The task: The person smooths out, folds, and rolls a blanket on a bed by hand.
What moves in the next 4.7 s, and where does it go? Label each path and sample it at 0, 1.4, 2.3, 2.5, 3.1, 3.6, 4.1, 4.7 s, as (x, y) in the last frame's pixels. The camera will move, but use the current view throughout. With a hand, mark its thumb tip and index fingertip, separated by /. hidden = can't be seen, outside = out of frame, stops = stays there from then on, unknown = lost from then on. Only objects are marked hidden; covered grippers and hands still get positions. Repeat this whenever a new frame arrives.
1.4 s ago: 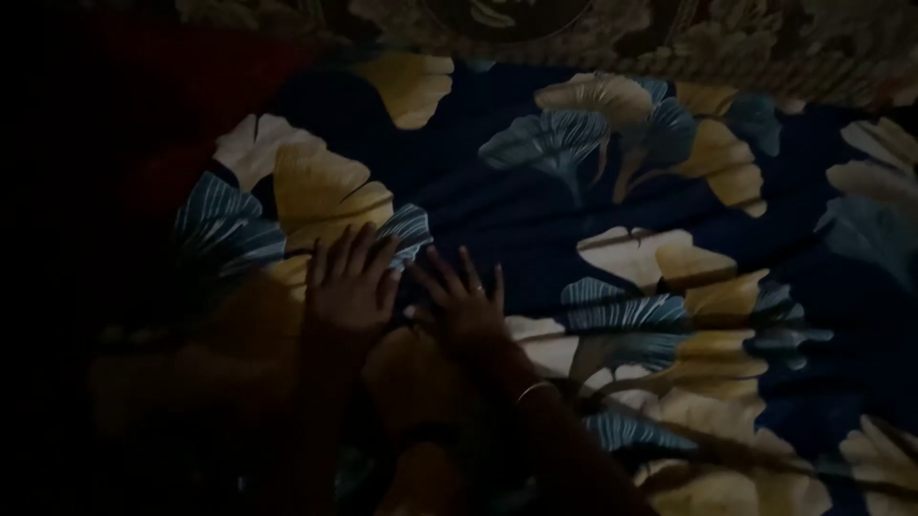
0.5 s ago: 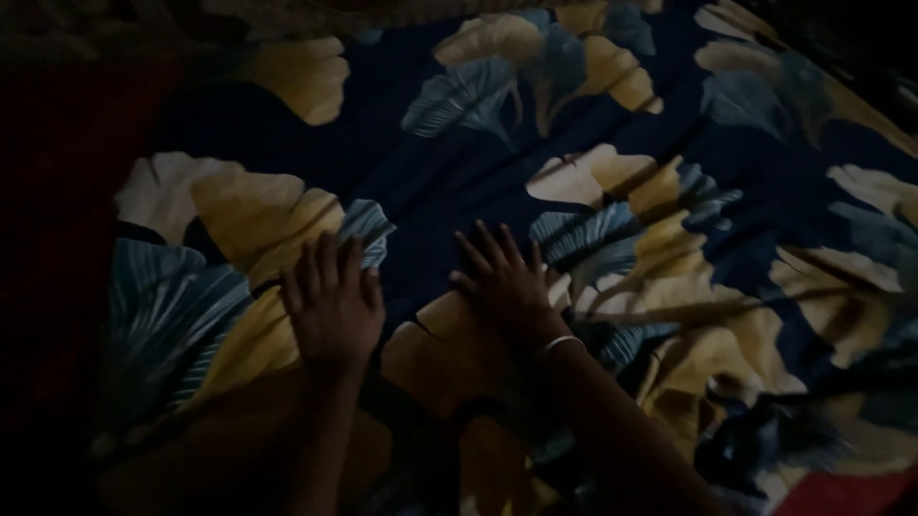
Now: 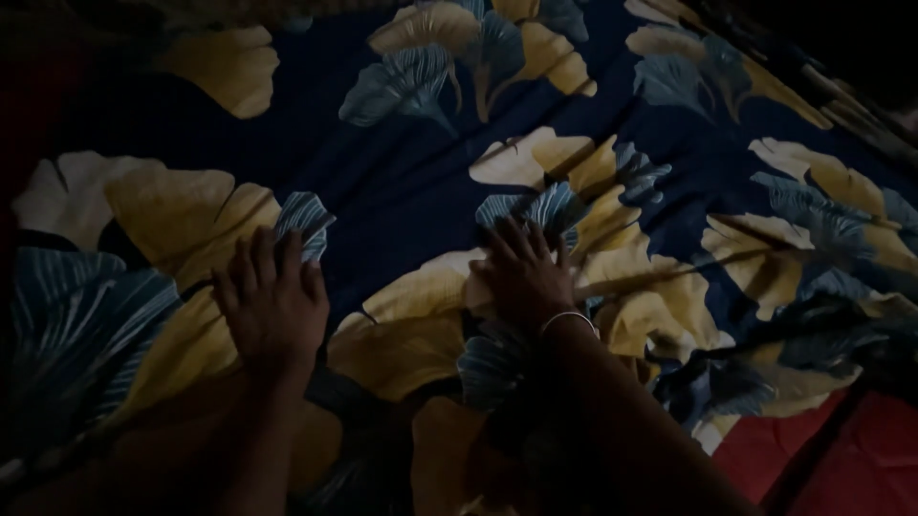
navy blanket with ginkgo leaf print: (531, 236) (573, 236) (565, 242) (557, 250) (551, 248) (551, 250) (555, 253) (586, 257)
left hand: (313, 263)/(288, 228) (630, 278)/(615, 248) (634, 339)/(629, 327) (681, 361)/(671, 347) (680, 445)/(643, 424) (635, 415)/(662, 370) (681, 373)/(651, 354) (658, 365)/(625, 337)
right hand: (478, 273)/(481, 231) (669, 268)/(687, 222) (704, 340)/(705, 322) (718, 337)/(718, 296) (746, 372)/(762, 370) (744, 391)/(734, 345) (740, 349)/(757, 309) (744, 365)/(746, 312)

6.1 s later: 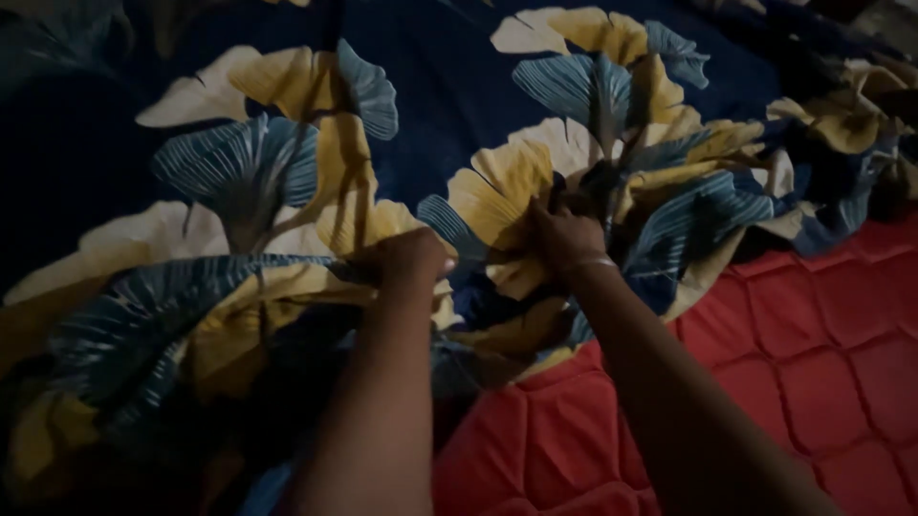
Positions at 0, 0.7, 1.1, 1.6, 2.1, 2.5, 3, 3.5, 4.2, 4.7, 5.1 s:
navy blanket with ginkgo leaf print: (387, 179) (405, 191) (411, 188) (387, 188) (393, 182) (408, 174) (412, 178) (409, 185) (413, 200) (432, 201) (436, 202)
left hand: (442, 267)/(414, 251) (442, 270)/(410, 258) (459, 250)/(442, 234) (553, 220)/(543, 197) (561, 235)/(560, 226) (537, 240)/(526, 231) (579, 268)/(591, 241) (625, 327)/(628, 293) (619, 384)/(613, 375) (452, 223)/(436, 186) (422, 248)/(390, 210)
right hand: (543, 226)/(533, 199) (535, 226)/(522, 200) (538, 217)/(542, 189) (569, 200)/(598, 148) (600, 236)/(603, 205) (654, 269)/(679, 241) (629, 236)/(613, 199) (665, 280)/(668, 242) (658, 246)/(691, 220) (505, 228)/(516, 185) (498, 253)/(510, 212)

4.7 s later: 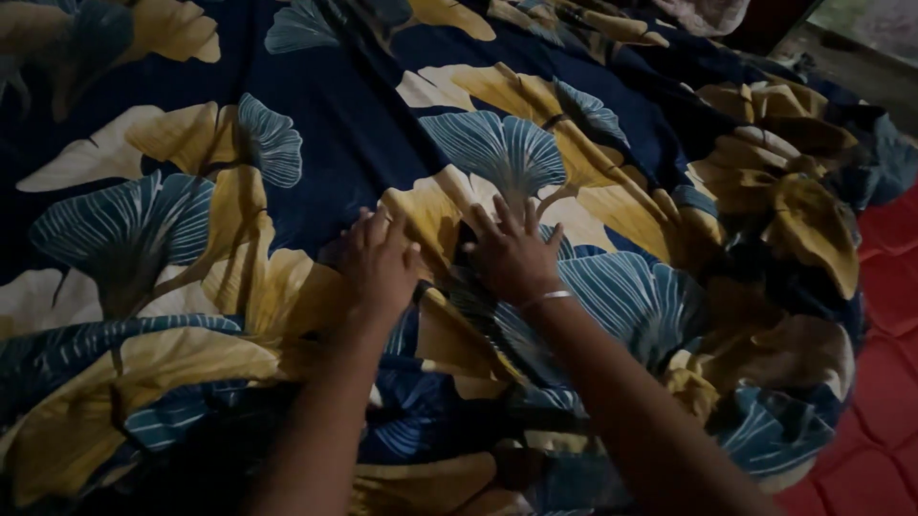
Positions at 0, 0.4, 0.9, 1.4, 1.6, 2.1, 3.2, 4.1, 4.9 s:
navy blanket with ginkgo leaf print: (394, 226) (398, 228) (395, 226) (404, 227) (410, 227) (382, 226) (348, 229) (388, 226) (395, 224)
left hand: (415, 247)/(398, 213) (386, 273)/(355, 237) (324, 296)/(260, 271) (289, 218)/(234, 197) (265, 218)/(212, 199) (182, 253)/(126, 247) (73, 294)/(3, 297) (250, 233)/(197, 210) (359, 206)/(316, 173)
right hand: (466, 250)/(476, 207) (460, 273)/(472, 234) (474, 272)/(487, 237) (366, 257)/(378, 210) (334, 252)/(347, 208) (320, 256)/(336, 214) (277, 281)/(294, 238) (452, 225)/(470, 190) (469, 229)/(481, 190)

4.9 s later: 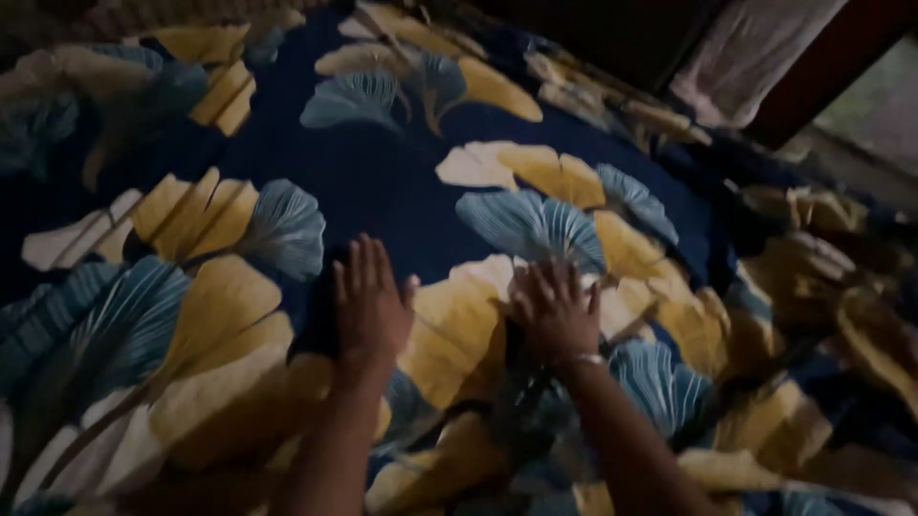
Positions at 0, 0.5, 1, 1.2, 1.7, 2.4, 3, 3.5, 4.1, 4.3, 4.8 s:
navy blanket with ginkgo leaf print: (445, 294) (457, 294) (460, 293) (452, 291) (453, 289) (459, 286) (438, 287) (438, 281) (441, 269) (427, 269) (428, 262)
left hand: (413, 275)/(374, 238) (474, 301)/(433, 263) (454, 296)/(414, 256) (441, 299)/(405, 260) (444, 303)/(408, 264) (444, 306)/(407, 269) (452, 291)/(415, 255) (590, 321)/(571, 279) (607, 316)/(588, 284) (634, 302)/(616, 265) (668, 308)/(659, 275)
right hand: (518, 304)/(532, 264) (542, 301)/(558, 264) (604, 311)/(624, 275) (592, 314)/(613, 275) (590, 316)/(612, 278) (595, 316)/(614, 280) (563, 315)/(586, 280) (598, 315)/(608, 278) (677, 284)/(677, 245) (709, 272)/(715, 233) (747, 337)/(745, 309)

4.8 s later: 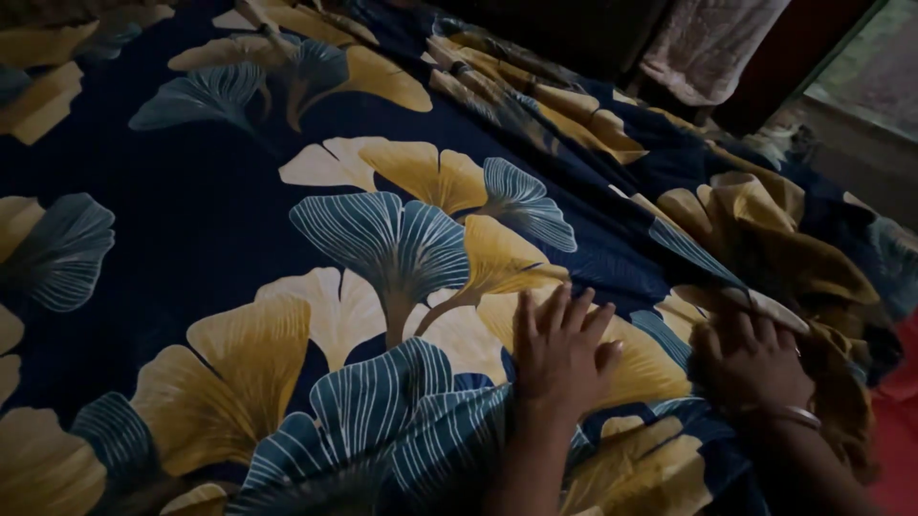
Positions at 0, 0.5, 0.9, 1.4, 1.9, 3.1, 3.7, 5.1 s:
navy blanket with ginkgo leaf print: (351, 298) (342, 308) (341, 315) (347, 302) (330, 294) (364, 313) (394, 324) (386, 299)
left hand: (618, 341)/(607, 301) (559, 324)/(532, 280) (559, 348)/(533, 305) (555, 333)/(528, 291) (542, 323)/(520, 281) (556, 321)/(532, 277) (561, 328)/(541, 287) (677, 306)/(681, 290)
right hand: (706, 360)/(703, 327) (565, 326)/(575, 278) (564, 345)/(576, 300) (559, 336)/(574, 291) (544, 326)/(555, 280) (562, 318)/(568, 277) (567, 321)/(571, 281) (702, 297)/(699, 263)

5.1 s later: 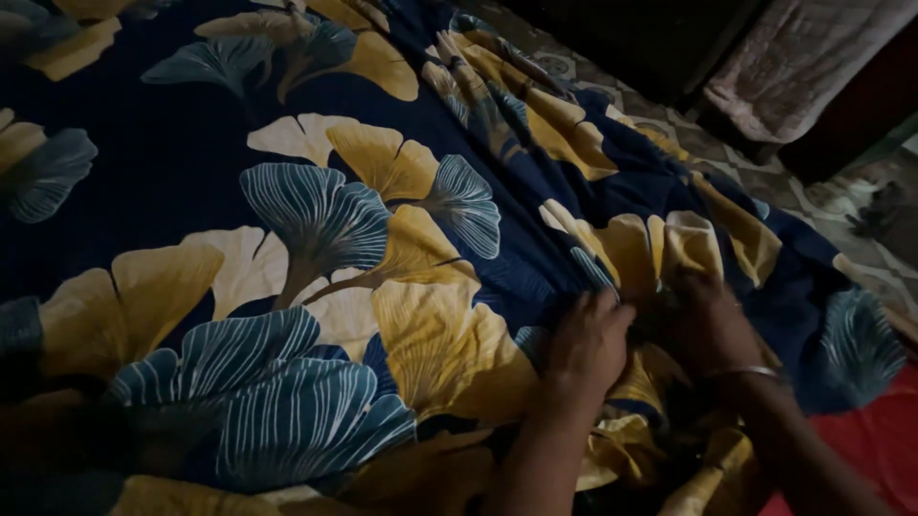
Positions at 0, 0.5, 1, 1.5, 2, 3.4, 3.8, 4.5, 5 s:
navy blanket with ginkgo leaf print: (337, 265) (337, 257) (348, 264) (350, 262) (347, 258) (388, 268) (380, 278) (377, 289) (365, 282)
left hand: (621, 322)/(628, 308) (606, 336)/(600, 310) (651, 341)/(623, 307) (646, 349)/(636, 338) (634, 319)/(612, 303) (662, 353)/(634, 328) (622, 339)/(607, 334) (617, 346)/(618, 321) (525, 390)/(519, 371)
right hand: (658, 321)/(663, 286) (793, 327)/(809, 312) (876, 385)/(886, 364) (679, 365)/(666, 319) (770, 370)/(759, 347) (674, 347)/(666, 331) (663, 331)/(658, 316) (653, 322)/(659, 311) (571, 383)/(568, 366)

